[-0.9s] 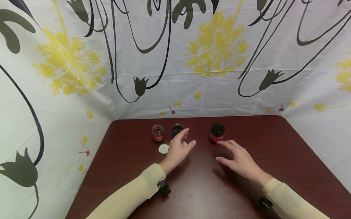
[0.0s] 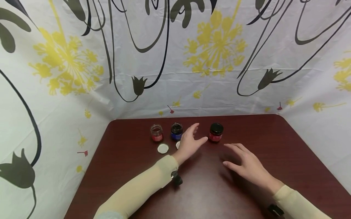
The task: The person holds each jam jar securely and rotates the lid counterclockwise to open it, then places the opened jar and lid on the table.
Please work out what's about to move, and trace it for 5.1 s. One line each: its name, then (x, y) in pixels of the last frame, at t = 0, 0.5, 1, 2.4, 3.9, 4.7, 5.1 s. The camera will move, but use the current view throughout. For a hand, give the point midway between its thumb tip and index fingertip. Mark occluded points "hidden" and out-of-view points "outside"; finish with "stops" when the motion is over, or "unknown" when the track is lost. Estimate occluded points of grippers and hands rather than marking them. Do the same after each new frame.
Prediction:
left hand: (206, 130) (210, 130) (213, 130) (220, 131) stops
right hand: (227, 154) (232, 156) (233, 157) (234, 157) (236, 160) stops

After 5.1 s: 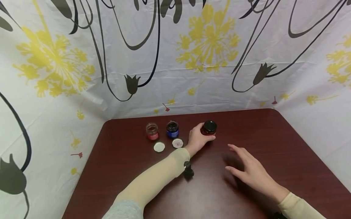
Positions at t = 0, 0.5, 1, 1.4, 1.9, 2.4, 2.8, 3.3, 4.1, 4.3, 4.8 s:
glass jam jar with red label: (208, 130) (207, 131) (205, 134) (204, 135) (201, 138) (196, 138) (194, 140) (192, 142) (193, 145) stops
black jar lid with white inside: (210, 125) (209, 128) (207, 130) (206, 132) (203, 134) (197, 135) (196, 136) (194, 138) (196, 141) (196, 142) (197, 144)
left hand: (214, 130) (214, 132) (212, 134) (210, 136) (208, 139) (203, 140) (201, 141) (198, 142) (198, 145) (199, 146) (200, 148)
right hand: (230, 156) (229, 157) (228, 155) (227, 154) (227, 153) (224, 151) (221, 150) (218, 147) (211, 142) (209, 142) (207, 144)

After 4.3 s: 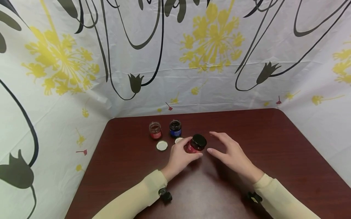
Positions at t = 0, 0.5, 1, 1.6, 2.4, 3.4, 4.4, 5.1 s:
glass jam jar with red label: (196, 145) (197, 146) (197, 147) (197, 148) (198, 150) (199, 152) stops
black jar lid with white inside: (199, 141) (200, 143) (201, 144) (201, 145) (203, 146) (204, 149) stops
left hand: (202, 145) (202, 147) (204, 149) (204, 150) (206, 152) (206, 154) stops
right hand: (212, 141) (210, 143) (207, 144) (206, 145) (206, 148) (207, 150) stops

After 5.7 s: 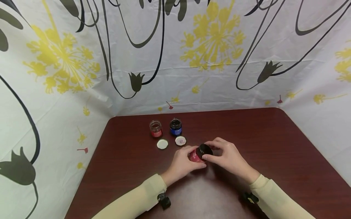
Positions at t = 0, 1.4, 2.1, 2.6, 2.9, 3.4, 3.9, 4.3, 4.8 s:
black jar lid with white inside: (205, 151) (205, 153) (205, 154) (206, 155) (207, 155) (208, 156) (210, 155) (211, 154) (213, 153)
right hand: (207, 151) (206, 153) (206, 154) (207, 155) (208, 154) (209, 155) (211, 155) stops

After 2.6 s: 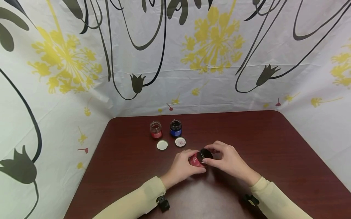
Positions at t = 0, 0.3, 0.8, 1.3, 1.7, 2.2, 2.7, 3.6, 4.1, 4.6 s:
glass jam jar with red label: (199, 159) (199, 159) (200, 159) (200, 159) (200, 158) (199, 155) (200, 153) (199, 147) (199, 142) (197, 135)
black jar lid with white inside: (206, 156) (207, 156) (207, 156) (209, 155) (210, 155) (212, 154) (215, 154) (218, 156) (220, 158) (221, 160)
left hand: (207, 161) (207, 162) (208, 163) (208, 162) (208, 160) (207, 157) (207, 154) (205, 147) (205, 142) (202, 135)
right hand: (207, 155) (207, 155) (208, 156) (211, 156) (212, 155) (213, 155) (215, 154) (218, 157) (220, 159) (221, 160)

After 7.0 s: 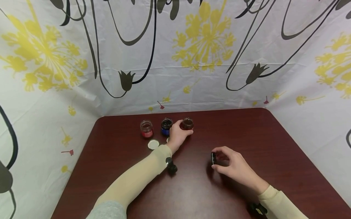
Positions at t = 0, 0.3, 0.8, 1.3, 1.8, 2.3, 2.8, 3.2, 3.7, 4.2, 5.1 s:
black jar lid with white inside: (213, 159) (214, 159) (213, 160) (212, 159) (212, 160) (211, 159) (208, 157) (207, 156) (205, 155) (202, 152) (198, 142)
left hand: (192, 125) (191, 125) (191, 125) (191, 125) (190, 125) (189, 127) (187, 129) (187, 131) (183, 134) (179, 137) (174, 141)
right hand: (215, 159) (215, 160) (215, 161) (214, 161) (213, 160) (212, 160) (210, 158) (209, 157) (208, 156) (206, 153) (202, 143)

